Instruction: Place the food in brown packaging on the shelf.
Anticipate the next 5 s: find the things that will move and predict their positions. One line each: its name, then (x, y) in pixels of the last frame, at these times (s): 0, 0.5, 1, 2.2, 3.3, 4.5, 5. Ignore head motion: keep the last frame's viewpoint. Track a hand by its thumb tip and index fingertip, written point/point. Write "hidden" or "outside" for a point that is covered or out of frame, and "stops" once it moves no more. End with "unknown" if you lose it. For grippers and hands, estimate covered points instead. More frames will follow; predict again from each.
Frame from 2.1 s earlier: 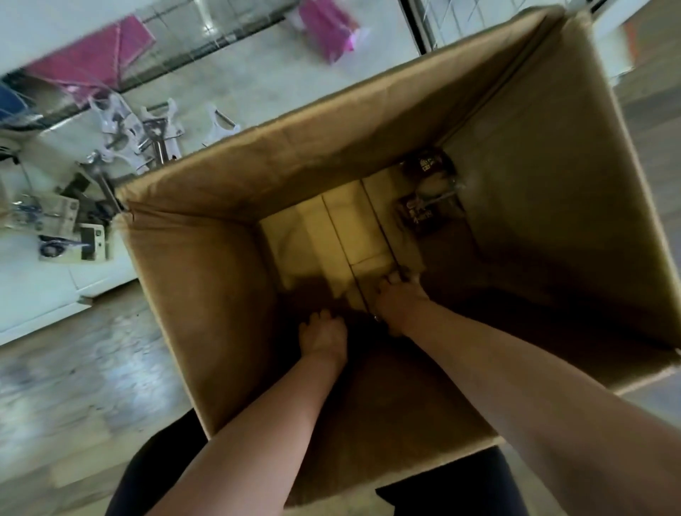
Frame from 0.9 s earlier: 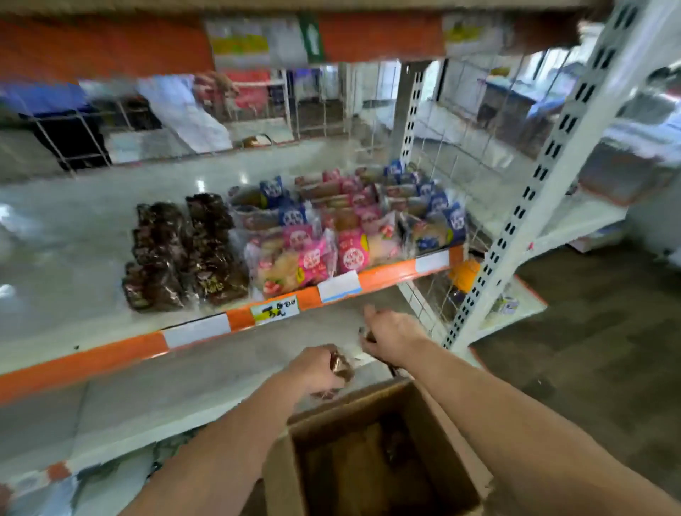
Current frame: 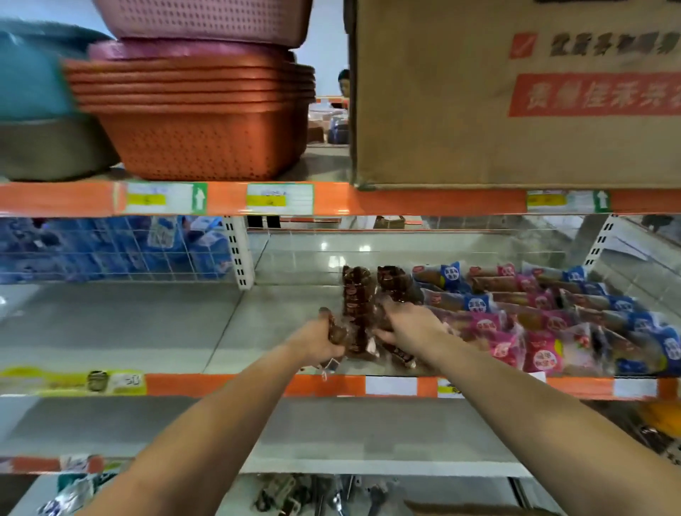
brown wrapped bread packet: (337, 336) (258, 346) (261, 339) hidden hidden (224, 333) (224, 333)
brown wrapped bread packet: (382, 317) (302, 348) (296, 337) (306, 339) (266, 347) (356, 338) (358, 354)
left hand: (342, 348)/(331, 321) (277, 352)/(272, 339) (278, 337)/(278, 324) (297, 341)/(311, 305) (261, 362)/(261, 328) (351, 353)/(356, 316) (349, 364)/(355, 333)
right hand: (372, 326)/(378, 295) (288, 331)/(301, 307) (280, 344)/(296, 306) (297, 351)/(316, 323) (267, 363)/(264, 330) (365, 368)/(366, 325) (374, 368)/(365, 339)

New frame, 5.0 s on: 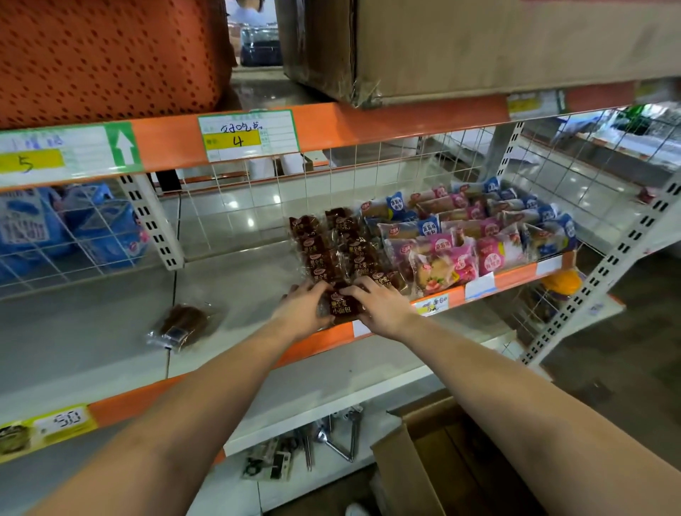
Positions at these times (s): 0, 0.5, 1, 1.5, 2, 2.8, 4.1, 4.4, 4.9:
brown wrapped bread packet: (181, 326) (181, 326) (182, 316) (163, 341) (198, 331) (249, 302) (230, 271) (249, 296) (257, 296)
left hand: (333, 315)/(329, 283) (314, 310)/(305, 267) (202, 316)/(172, 283) (177, 355)/(150, 328) (183, 343)/(176, 320) (249, 313)/(240, 288) (225, 270)/(212, 268) (244, 283)/(242, 276) (250, 299)/(241, 285)
right hand: (360, 311)/(342, 287) (325, 269)/(324, 241) (201, 306)/(189, 285) (174, 350)/(159, 317) (205, 345)/(183, 307) (255, 315)/(235, 282) (238, 294)/(240, 257) (260, 308)/(236, 267) (260, 315)/(254, 278)

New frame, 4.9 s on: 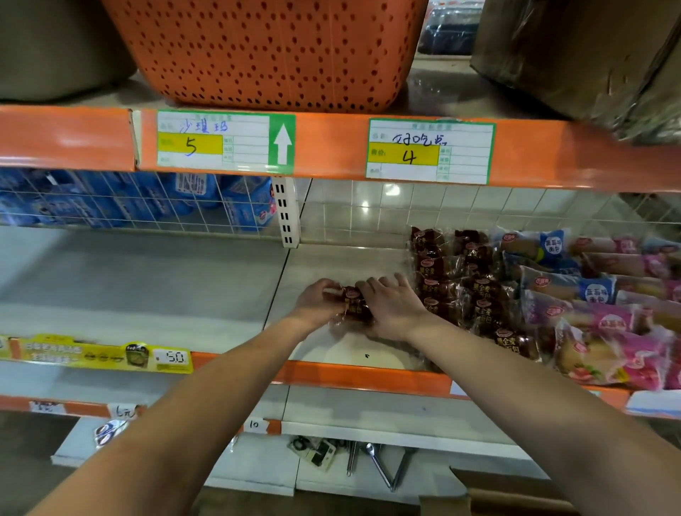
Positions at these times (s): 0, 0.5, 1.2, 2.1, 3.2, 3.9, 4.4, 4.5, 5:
brown wrapped bread packet: (355, 304) (368, 270) (377, 244) (375, 240) (381, 241) stops
left hand: (348, 305)/(343, 287) (347, 293)/(346, 272) (331, 281)/(332, 266) (341, 279)/(341, 262) (426, 341)/(423, 332) outside outside outside outside
right hand: (353, 326)/(358, 284) (388, 280)/(379, 256) (388, 256)/(383, 227) (371, 256)/(378, 226) (457, 333)/(457, 303) outside outside outside outside

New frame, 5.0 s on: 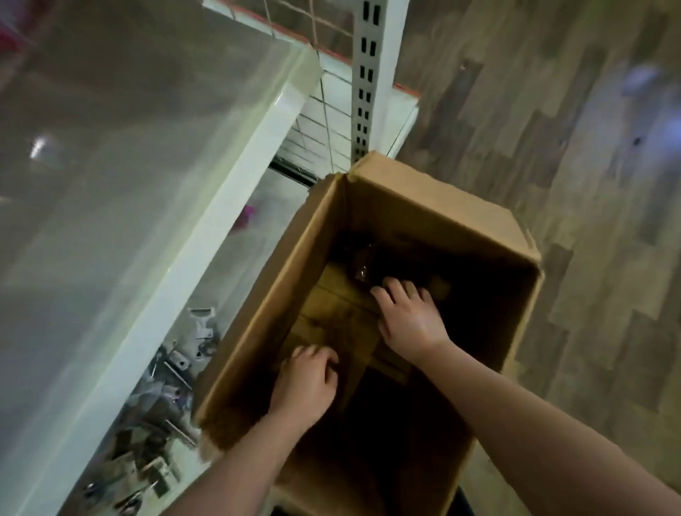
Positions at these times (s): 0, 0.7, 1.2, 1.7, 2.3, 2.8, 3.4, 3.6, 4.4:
brown wrapped bread packet: (362, 261) (359, 254) (332, 298) (367, 306) hidden hidden hidden hidden hidden
brown wrapped bread packet: hidden (375, 264) (397, 294) (428, 265) hidden hidden hidden hidden hidden
left hand: (334, 360)/(342, 352) (357, 275)/(349, 239) (357, 319)/(354, 292) (379, 325)/(352, 273) unknown
right hand: (376, 313)/(370, 280) (361, 282)/(369, 251) (381, 313)/(388, 287) (399, 291)/(419, 248) unknown

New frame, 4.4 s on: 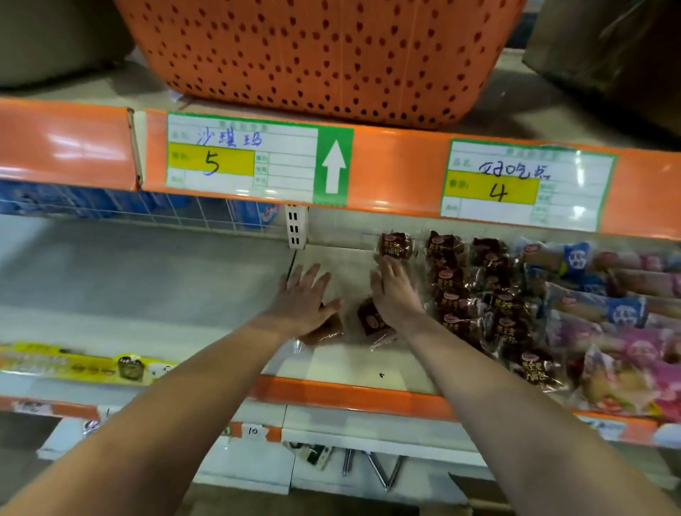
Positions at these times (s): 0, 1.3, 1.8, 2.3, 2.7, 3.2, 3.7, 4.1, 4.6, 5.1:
brown wrapped bread packet: (322, 330) (322, 330) (322, 330) (322, 330) (325, 310) (339, 308) (323, 304) (329, 304) (343, 298) (377, 290)
brown wrapped bread packet: (373, 320) (377, 300) (377, 306) (390, 269) (389, 259) (386, 262) (392, 264) stops
left hand: (340, 300)/(329, 269) (360, 316)/(361, 283) (366, 325)/(366, 283) (350, 308)/(338, 266) (345, 317)/(331, 295) (357, 312)/(345, 287) (324, 331)/(309, 278) (314, 320)/(306, 279) (337, 302)/(325, 292) (360, 291)/(358, 280)
right hand: (371, 272)/(374, 252) (371, 310)/(393, 290) (379, 318)/(384, 275) (394, 286)/(391, 257) (400, 269)/(393, 236) (378, 276)/(389, 237) (316, 311)/(327, 271) (327, 323)/(334, 270) (337, 320)/(354, 260) (388, 316)/(386, 277)

